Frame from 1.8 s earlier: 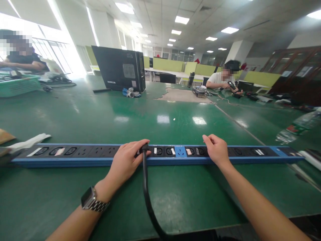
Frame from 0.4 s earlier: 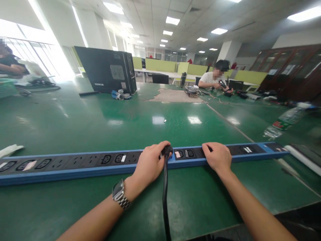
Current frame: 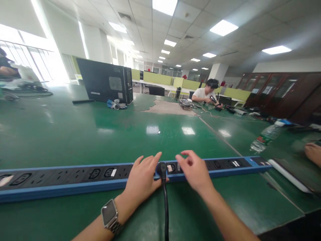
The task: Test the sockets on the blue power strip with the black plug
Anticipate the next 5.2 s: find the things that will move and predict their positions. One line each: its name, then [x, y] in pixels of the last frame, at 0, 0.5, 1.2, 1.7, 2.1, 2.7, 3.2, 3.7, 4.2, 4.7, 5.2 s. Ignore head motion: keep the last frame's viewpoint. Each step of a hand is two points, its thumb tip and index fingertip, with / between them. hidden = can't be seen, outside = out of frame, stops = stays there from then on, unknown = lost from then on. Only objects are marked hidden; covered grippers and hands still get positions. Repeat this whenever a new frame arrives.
black plug with cable: [162, 168] [194, 162] [236, 154] [234, 155] [113, 150] [118, 171] [129, 155] [162, 170] [217, 140] [194, 164] [196, 167]
left hand: [159, 177]/[161, 159] [160, 184]/[154, 162] [160, 183]/[153, 163] [163, 183]/[157, 156] [129, 158]/[130, 148] [125, 176]/[125, 165] [134, 163]/[137, 152] [162, 178]/[163, 158] [161, 184]/[156, 160] stops

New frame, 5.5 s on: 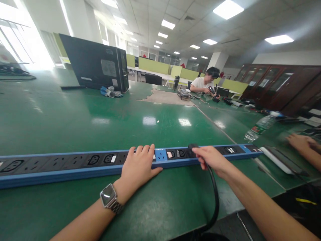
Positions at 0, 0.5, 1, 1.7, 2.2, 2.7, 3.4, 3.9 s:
black plug with cable: [193, 149] [225, 149] [213, 130] [124, 157] [128, 153] [164, 156] [212, 118] [194, 150]
left hand: [160, 166]/[155, 146] [160, 167]/[154, 146] [172, 171]/[168, 141] [130, 159]/[131, 150] [133, 154]/[140, 144] [161, 159]/[169, 148] [164, 165]/[157, 151] [165, 166]/[158, 150]
right hand: [195, 145]/[204, 157] [223, 150]/[231, 160] [211, 138]/[218, 152] [192, 161]/[191, 168] [192, 162]/[190, 166] [181, 159]/[178, 162] [201, 126]/[203, 151] [193, 149]/[201, 163]

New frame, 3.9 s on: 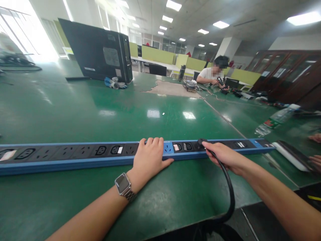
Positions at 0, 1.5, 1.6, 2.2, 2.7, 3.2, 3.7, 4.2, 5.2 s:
black plug with cable: [202, 143] [209, 134] [173, 149] [127, 150] [127, 148] [129, 150] [171, 146] [171, 151] [197, 142]
left hand: [171, 159]/[163, 143] [178, 158]/[174, 131] [169, 149]/[172, 132] [127, 155]/[134, 142] [128, 152]/[133, 141] [128, 152]/[138, 143] [167, 148]/[173, 140] [166, 156]/[171, 141] [162, 158]/[159, 139]
right hand: [200, 143]/[209, 157] [216, 135]/[220, 153] [176, 155]/[183, 172] [196, 151]/[199, 162] [196, 154]/[198, 164] [196, 154]/[198, 164] [196, 154]/[199, 165] [164, 147]/[165, 162] [203, 142]/[206, 154]

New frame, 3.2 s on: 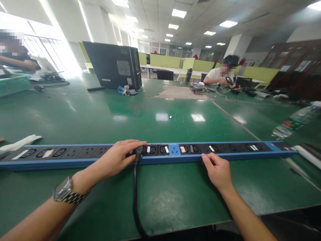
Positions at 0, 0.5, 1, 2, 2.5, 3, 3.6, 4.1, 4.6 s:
black plug with cable: [140, 151] [178, 147] [179, 152] [205, 144] [210, 143] [207, 143] [213, 145] [213, 148] [208, 146]
left hand: [138, 152]/[147, 144] [174, 149]/[180, 142] [174, 156]/[178, 142] [170, 159]/[167, 141] stops
right hand: [204, 156]/[207, 166] [204, 156]/[208, 167] [171, 148]/[173, 163] [211, 144]/[214, 156] [212, 141]/[217, 154] [210, 139]/[216, 148] [218, 139]/[224, 152] [212, 141]/[225, 154] [203, 150]/[211, 157]

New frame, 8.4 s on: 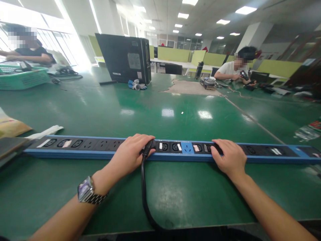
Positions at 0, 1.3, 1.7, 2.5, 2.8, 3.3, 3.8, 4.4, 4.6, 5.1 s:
black plug with cable: [150, 145] [187, 141] [193, 148] [229, 146] [226, 148] [240, 136] [273, 150] [268, 149] [267, 149] [195, 146]
left hand: [154, 150]/[155, 141] [190, 144]/[187, 136] [190, 151]/[193, 142] [188, 160]/[182, 142] [187, 160]/[181, 141] [188, 160]/[181, 143] [188, 159]/[182, 142] [188, 159]/[181, 141] [188, 160]/[181, 141] [191, 154]/[194, 138]
right hand: [213, 148]/[213, 142] [214, 147]/[214, 142] [212, 143]/[211, 147] [232, 148]/[237, 162] [226, 151]/[232, 164] [246, 140]/[248, 155] [276, 152]/[282, 163] [267, 154]/[278, 165] [266, 153]/[279, 162] [191, 147]/[199, 161]

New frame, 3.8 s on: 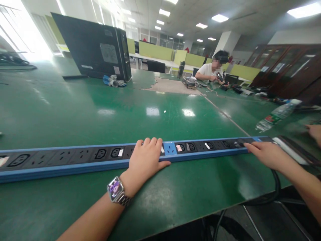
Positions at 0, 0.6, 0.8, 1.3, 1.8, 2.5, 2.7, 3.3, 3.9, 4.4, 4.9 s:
black plug with cable: [241, 143] [238, 142] [237, 143] [174, 148] [128, 146] [118, 145] [157, 145] [176, 148] [169, 146] [171, 148] [183, 136]
left hand: [168, 162]/[162, 144] [168, 162]/[162, 143] [168, 162]/[162, 143] [171, 157]/[173, 139] [125, 150]/[129, 138] [122, 151]/[123, 139] [154, 150]/[156, 138] [173, 152]/[178, 143] [169, 148]/[174, 139] [168, 155]/[174, 138] [169, 157]/[164, 145]
right hand: [243, 145]/[249, 154] [238, 147]/[246, 156] [237, 147]/[246, 153] [170, 150]/[178, 164] [203, 151]/[202, 158] [202, 156]/[200, 150] [199, 157]/[196, 149] [199, 157]/[196, 149] [199, 157]/[196, 149] [198, 157]/[196, 156] [181, 142]/[184, 159]

